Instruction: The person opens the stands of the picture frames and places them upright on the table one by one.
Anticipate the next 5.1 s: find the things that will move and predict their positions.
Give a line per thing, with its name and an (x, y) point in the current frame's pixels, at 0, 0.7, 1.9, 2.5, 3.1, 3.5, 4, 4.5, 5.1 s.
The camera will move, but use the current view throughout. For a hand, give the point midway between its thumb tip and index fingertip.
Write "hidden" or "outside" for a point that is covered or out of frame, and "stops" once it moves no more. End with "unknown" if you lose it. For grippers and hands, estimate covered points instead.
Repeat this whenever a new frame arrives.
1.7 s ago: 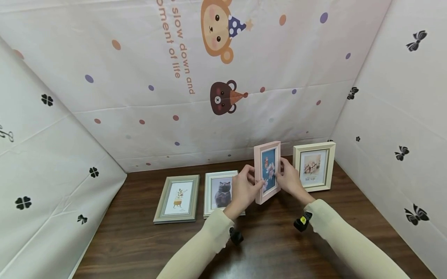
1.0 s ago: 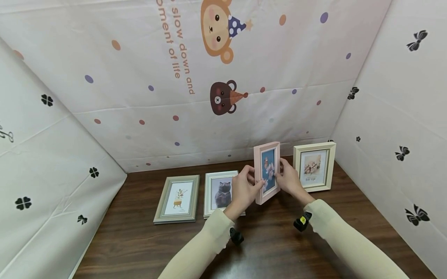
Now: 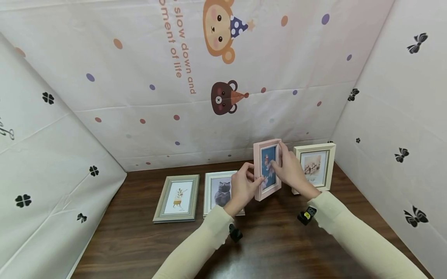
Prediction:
right hand: (279, 151) (269, 147) (257, 149) (257, 151) (256, 150) (260, 147) (268, 147) (270, 148) (272, 149)

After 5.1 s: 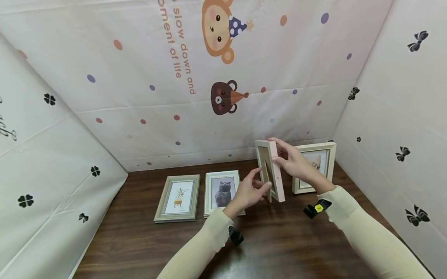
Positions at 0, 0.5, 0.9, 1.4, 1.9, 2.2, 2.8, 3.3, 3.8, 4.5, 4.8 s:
pink picture frame with flower photo: (270, 170) (270, 171) (271, 171) (270, 171) (270, 170) (270, 170) (268, 169) (266, 166) (263, 165) stops
left hand: (269, 176) (271, 178) (270, 179) (267, 180) (260, 178) (260, 178) (258, 169) (266, 167) (268, 172) stops
right hand: (272, 148) (271, 150) (271, 150) (271, 149) (271, 149) (271, 148) (268, 147) (265, 143) (262, 142) (260, 145) (260, 145)

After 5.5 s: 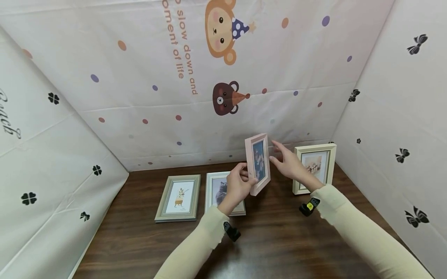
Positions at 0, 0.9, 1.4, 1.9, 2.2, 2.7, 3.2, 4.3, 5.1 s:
pink picture frame with flower photo: (258, 164) (260, 166) (263, 168) (265, 170) (267, 172) stops
left hand: (256, 174) (249, 175) (250, 173) (251, 174) (252, 177) (254, 178) (254, 176) (254, 174) (234, 176)
right hand: (274, 149) (276, 159) (281, 161) (284, 165) (284, 166) (286, 168) (287, 168) (290, 166) (272, 164)

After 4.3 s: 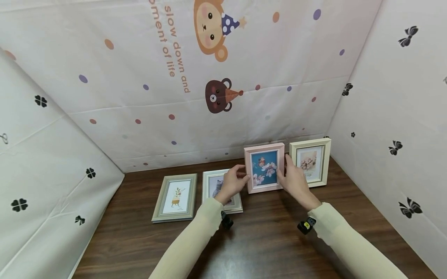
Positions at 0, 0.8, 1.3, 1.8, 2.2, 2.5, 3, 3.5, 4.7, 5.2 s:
left hand: (250, 172) (230, 174) (218, 176) (212, 177) (210, 178) (208, 182) (207, 191) (207, 194) stops
right hand: (285, 162) (267, 161) (255, 165) (242, 169) (235, 175) (232, 182) (230, 185) (233, 191) stops

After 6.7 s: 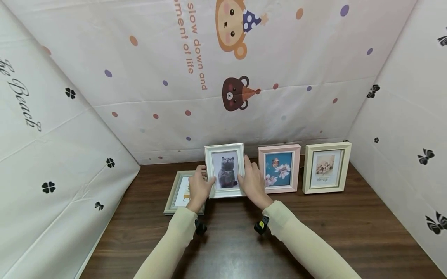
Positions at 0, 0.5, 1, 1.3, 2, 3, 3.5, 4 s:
right hand: (243, 165) (243, 165) (243, 164) (244, 161) (242, 158) (243, 159) (244, 158) (240, 149)

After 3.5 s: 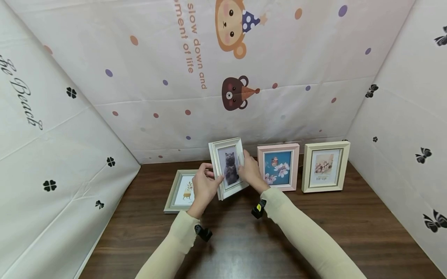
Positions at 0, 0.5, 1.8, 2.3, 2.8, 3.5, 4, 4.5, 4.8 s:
left hand: (220, 173) (219, 170) (221, 170) (222, 169) (222, 169) (220, 166) (222, 170) (225, 172) (229, 172)
right hand: (244, 157) (239, 149) (215, 146) (214, 146) (214, 146) (220, 144) (227, 143) (230, 144) (229, 146)

